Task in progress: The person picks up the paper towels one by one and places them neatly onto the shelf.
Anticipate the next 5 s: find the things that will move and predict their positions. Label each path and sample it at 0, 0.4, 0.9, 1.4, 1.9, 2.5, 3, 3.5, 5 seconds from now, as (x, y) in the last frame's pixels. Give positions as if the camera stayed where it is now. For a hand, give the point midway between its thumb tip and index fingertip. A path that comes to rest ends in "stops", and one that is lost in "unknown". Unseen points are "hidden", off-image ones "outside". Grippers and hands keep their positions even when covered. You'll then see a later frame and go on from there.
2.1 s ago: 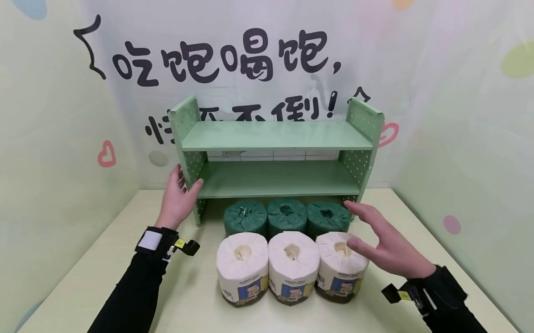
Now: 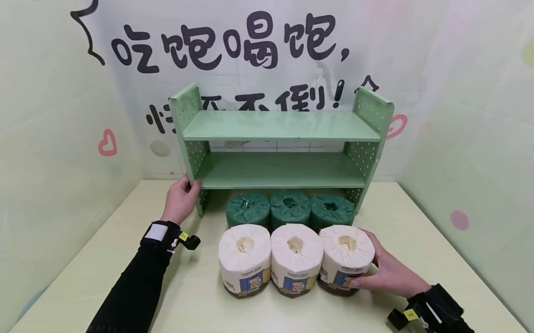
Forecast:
white wrapped paper roll: (345, 260) (345, 260) (346, 260) (349, 260) (356, 256) (363, 246) (362, 222) (355, 190) (341, 170)
right hand: (344, 253) (343, 252) (344, 253) (347, 253) (355, 248) (364, 238) (362, 215) (354, 183) (340, 165)

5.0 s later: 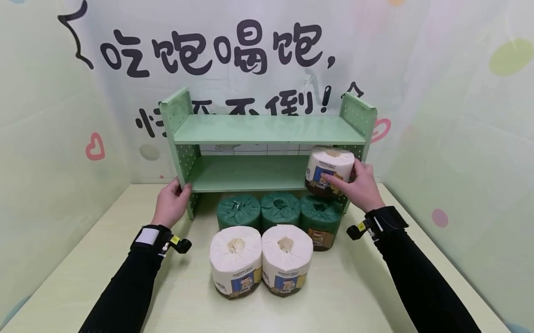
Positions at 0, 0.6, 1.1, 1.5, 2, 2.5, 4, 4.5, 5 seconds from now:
right hand: (328, 167) (330, 165) (327, 165) (327, 163) (327, 160) (329, 163) (325, 209) (303, 234) (289, 248)

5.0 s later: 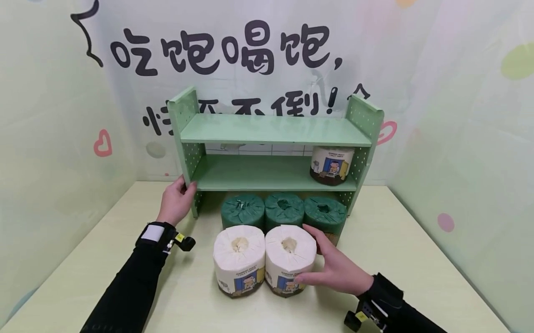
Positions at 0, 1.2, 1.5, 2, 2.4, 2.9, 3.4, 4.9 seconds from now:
white wrapped paper roll: (290, 260) (291, 261) (292, 262) (292, 262) (293, 264) (296, 264) (297, 262) (304, 254)

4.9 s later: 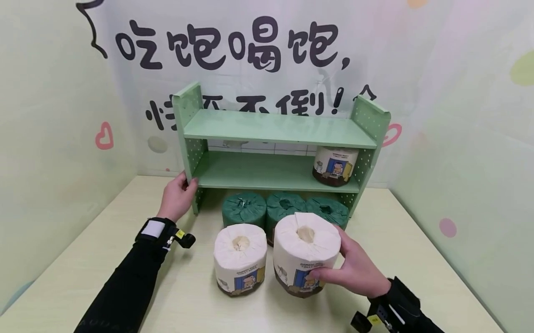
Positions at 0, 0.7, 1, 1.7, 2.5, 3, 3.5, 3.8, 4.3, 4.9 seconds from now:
white wrapped paper roll: (305, 254) (309, 210) (311, 192) (306, 178) (301, 171) (298, 167) (297, 165) stops
right hand: (304, 246) (309, 204) (308, 185) (301, 170) (304, 165) (299, 163) (300, 161) (299, 162) (299, 157) (298, 169)

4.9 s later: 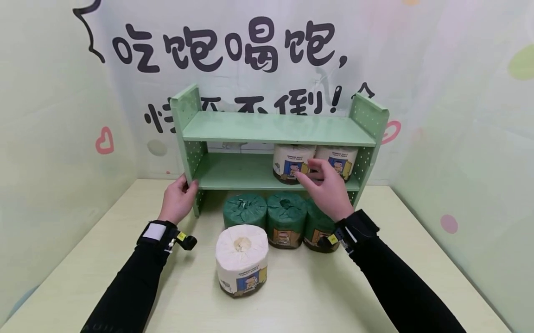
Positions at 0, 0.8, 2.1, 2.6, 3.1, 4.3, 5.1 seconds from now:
right hand: (297, 168) (281, 211) (252, 254) (247, 254) (244, 254) (247, 259) (250, 255)

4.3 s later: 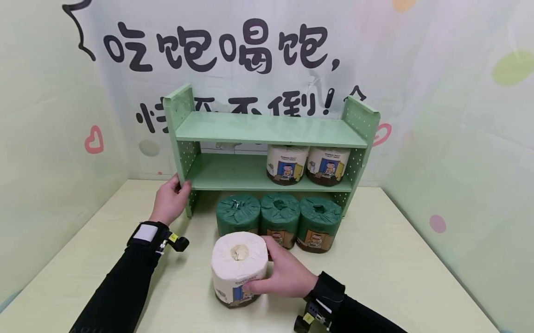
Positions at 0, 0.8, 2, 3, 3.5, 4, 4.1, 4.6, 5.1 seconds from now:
white wrapped paper roll: (239, 269) (242, 266) (230, 219) (238, 177) (238, 172) (234, 168) (233, 168) (232, 165) (232, 163)
right hand: (241, 260) (243, 255) (232, 210) (238, 172) (242, 167) (239, 162) (238, 162) (233, 166) (229, 169)

